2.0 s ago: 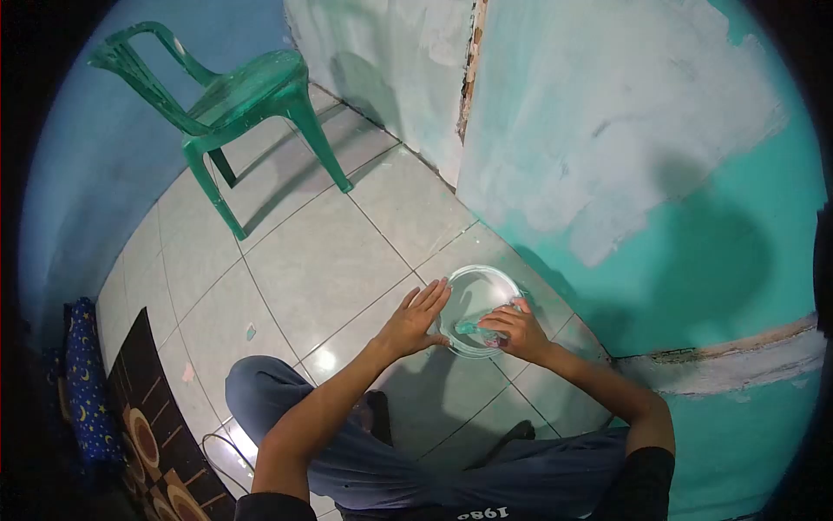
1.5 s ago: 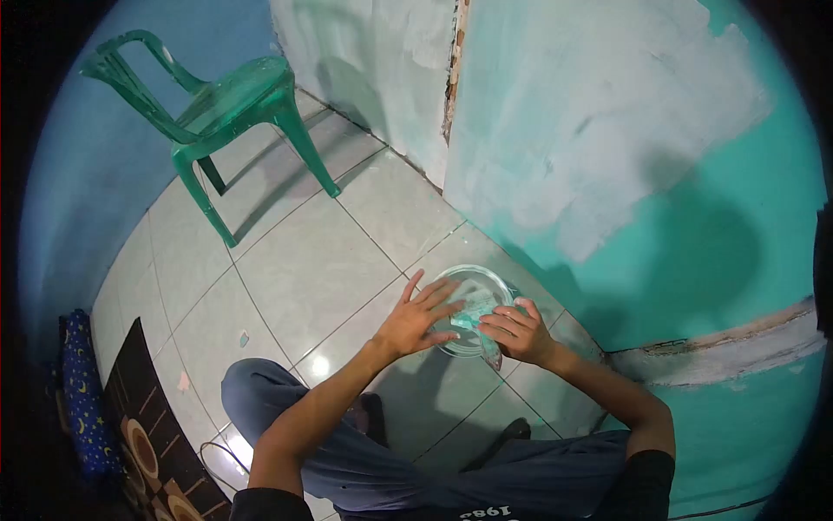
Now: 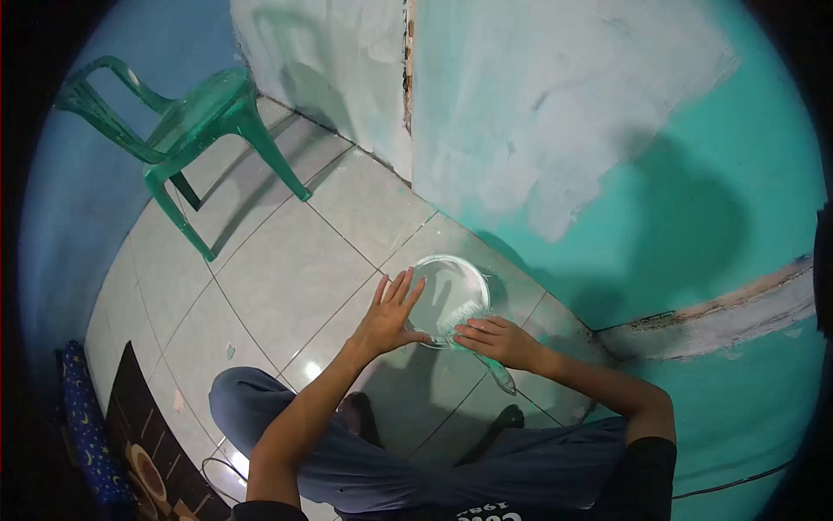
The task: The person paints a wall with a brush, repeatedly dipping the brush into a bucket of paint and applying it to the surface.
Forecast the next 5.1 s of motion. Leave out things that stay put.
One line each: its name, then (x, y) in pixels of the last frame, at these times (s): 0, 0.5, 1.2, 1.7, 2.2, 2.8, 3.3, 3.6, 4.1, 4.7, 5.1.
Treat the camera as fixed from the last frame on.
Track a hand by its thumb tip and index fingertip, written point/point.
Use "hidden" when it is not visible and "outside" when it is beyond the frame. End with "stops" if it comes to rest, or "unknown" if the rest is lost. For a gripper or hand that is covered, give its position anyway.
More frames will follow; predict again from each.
green-handled paint brush: (474, 344) (473, 340) (489, 327) (483, 315) (487, 318) (416, 288) (438, 284) (514, 248) (547, 203) (564, 197) (574, 203)
white paint bucket: (446, 300) (446, 299) (444, 299) (440, 296) (440, 296) (371, 284) (354, 277) stops
left hand: (427, 340)/(420, 276) (429, 340)/(423, 278) (448, 347)/(439, 282) (436, 342)/(423, 278) (405, 328)/(404, 308) (347, 322)/(341, 304) (396, 300)/(395, 273) (458, 282)/(452, 262) (476, 257)/(474, 248) (467, 258)/(466, 248) (474, 261)/(473, 251)
right hand: (475, 344)/(456, 334) (473, 339)/(454, 331) (488, 327)/(470, 319) (481, 314)/(463, 312) (485, 320)/(467, 318) (418, 287)/(396, 288) (445, 275)/(420, 270) (522, 257)/(505, 226) (551, 216)/(537, 185) (562, 212)/(551, 183) (573, 218)/(569, 185)

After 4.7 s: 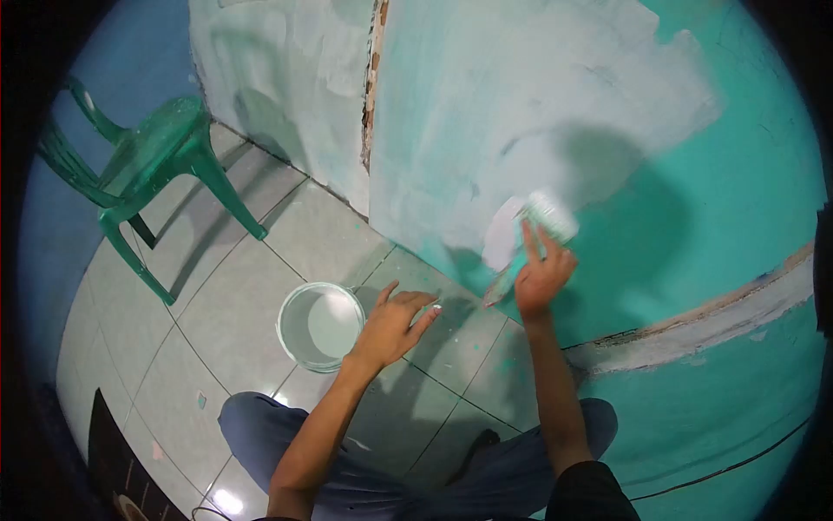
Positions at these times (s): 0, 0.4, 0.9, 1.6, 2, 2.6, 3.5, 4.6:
green-handled paint brush: (528, 241) (539, 248) (545, 266) (567, 266) (546, 281) (590, 220) (488, 271) (479, 279)
left hand: (436, 309)/(433, 296) (444, 312)/(441, 299) (464, 322)/(460, 307) (469, 328)/(468, 312) (464, 330)/(462, 314) (469, 323)/(472, 301) (480, 319)/(489, 289) (454, 308)/(452, 266)
right hand: (527, 255)/(516, 228) (538, 261)/(535, 231) (550, 277)/(549, 248) (567, 274)/(566, 250) (548, 281)/(548, 258) (600, 226)/(596, 179) (499, 276)/(490, 247) (498, 275)/(482, 257)

